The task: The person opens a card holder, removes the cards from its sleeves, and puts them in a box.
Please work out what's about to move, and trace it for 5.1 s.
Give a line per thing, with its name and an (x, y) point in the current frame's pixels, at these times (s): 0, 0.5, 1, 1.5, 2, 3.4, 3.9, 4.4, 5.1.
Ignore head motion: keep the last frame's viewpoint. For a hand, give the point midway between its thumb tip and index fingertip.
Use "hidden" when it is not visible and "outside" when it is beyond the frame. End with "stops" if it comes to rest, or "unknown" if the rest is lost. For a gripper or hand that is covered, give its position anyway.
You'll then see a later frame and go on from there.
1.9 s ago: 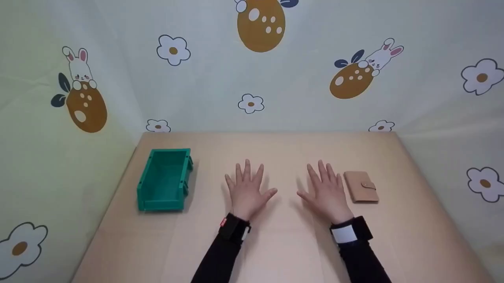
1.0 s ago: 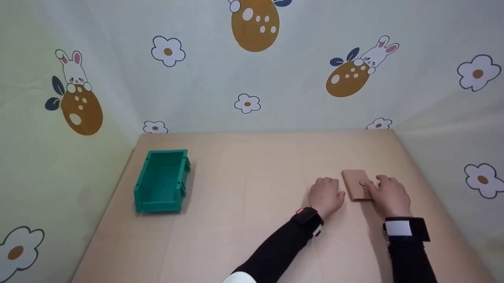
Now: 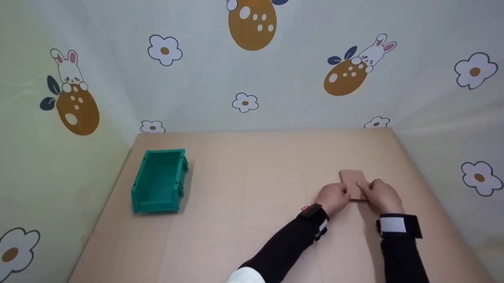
tan leather card holder: (354, 185) (351, 190) (331, 181) (294, 177) (270, 181) (267, 183) stops
left hand: (341, 198) (338, 196) (317, 182) (279, 179) (256, 184) stops
right hand: (362, 191) (359, 192) (337, 185) (300, 181) (277, 184) (272, 181) stops

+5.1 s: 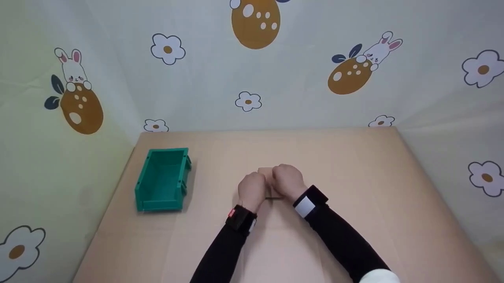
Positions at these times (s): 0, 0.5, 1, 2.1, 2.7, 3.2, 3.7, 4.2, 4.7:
tan leather card holder: (269, 183) (271, 183) (271, 183) (271, 183) (271, 183) (268, 170) (265, 171) (263, 171) (276, 184)
left hand: (258, 187) (257, 187) (257, 188) (257, 187) (258, 185) (275, 186) (278, 185) (277, 184) (269, 177)
right hand: (273, 182) (284, 175) (292, 179) (295, 185) stops

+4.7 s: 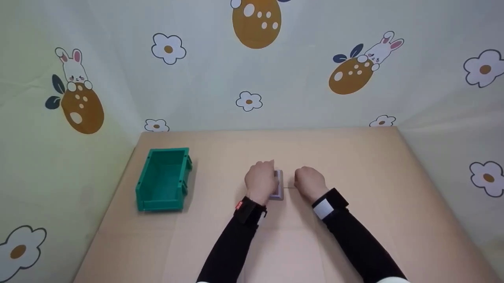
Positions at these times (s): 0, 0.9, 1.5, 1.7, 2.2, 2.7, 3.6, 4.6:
tan leather card holder: (276, 184) (265, 182) (260, 183) stops
left hand: (270, 177) (241, 182) (229, 187) stops
right hand: (296, 185) (295, 186) (295, 186) (295, 186) (295, 186) (295, 185) (287, 182) (275, 181)

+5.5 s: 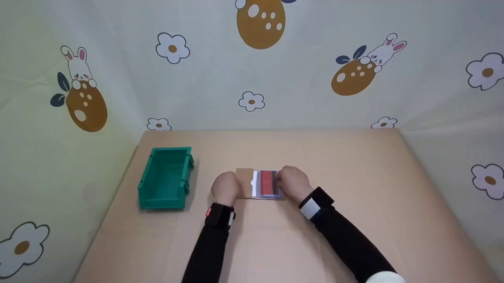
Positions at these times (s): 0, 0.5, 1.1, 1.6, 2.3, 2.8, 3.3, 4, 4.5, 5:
red card with black stripe: (269, 183) (269, 183) (269, 183) (269, 183) (269, 183) (269, 183) (267, 183) (257, 180) (254, 175) (245, 167)
left hand: (232, 188) (231, 187) (246, 184) (252, 185) (254, 187) (256, 188) (255, 187) (244, 184) (240, 179) (230, 170)

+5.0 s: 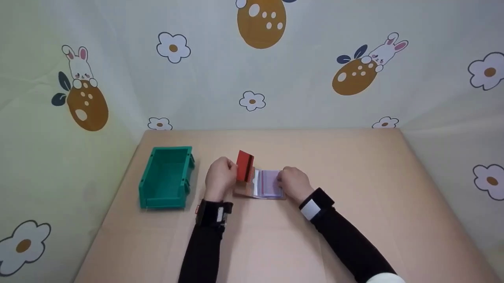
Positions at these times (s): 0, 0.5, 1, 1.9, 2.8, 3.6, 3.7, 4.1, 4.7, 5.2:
red card with black stripe: (245, 167) (200, 160) (170, 166) (173, 174) (171, 181) stops
left hand: (230, 169) (185, 163) (154, 172) (159, 181) (163, 174) (220, 174) (226, 175) (235, 181) (236, 187) (237, 188)

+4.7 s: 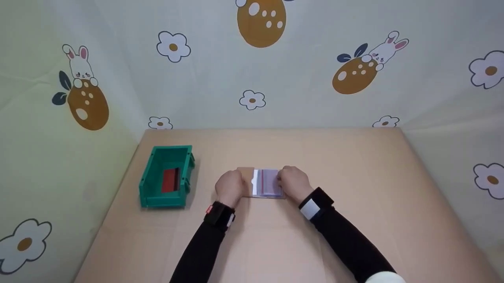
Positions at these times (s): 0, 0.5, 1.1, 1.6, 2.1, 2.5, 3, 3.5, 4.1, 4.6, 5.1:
left hand: (236, 186) (237, 187) (237, 188) (237, 188) (236, 186) (236, 185) (241, 185) (259, 184) (261, 185) (248, 184) (237, 189)
right hand: (276, 184) (276, 183) (275, 180) (271, 183) (265, 182) stops

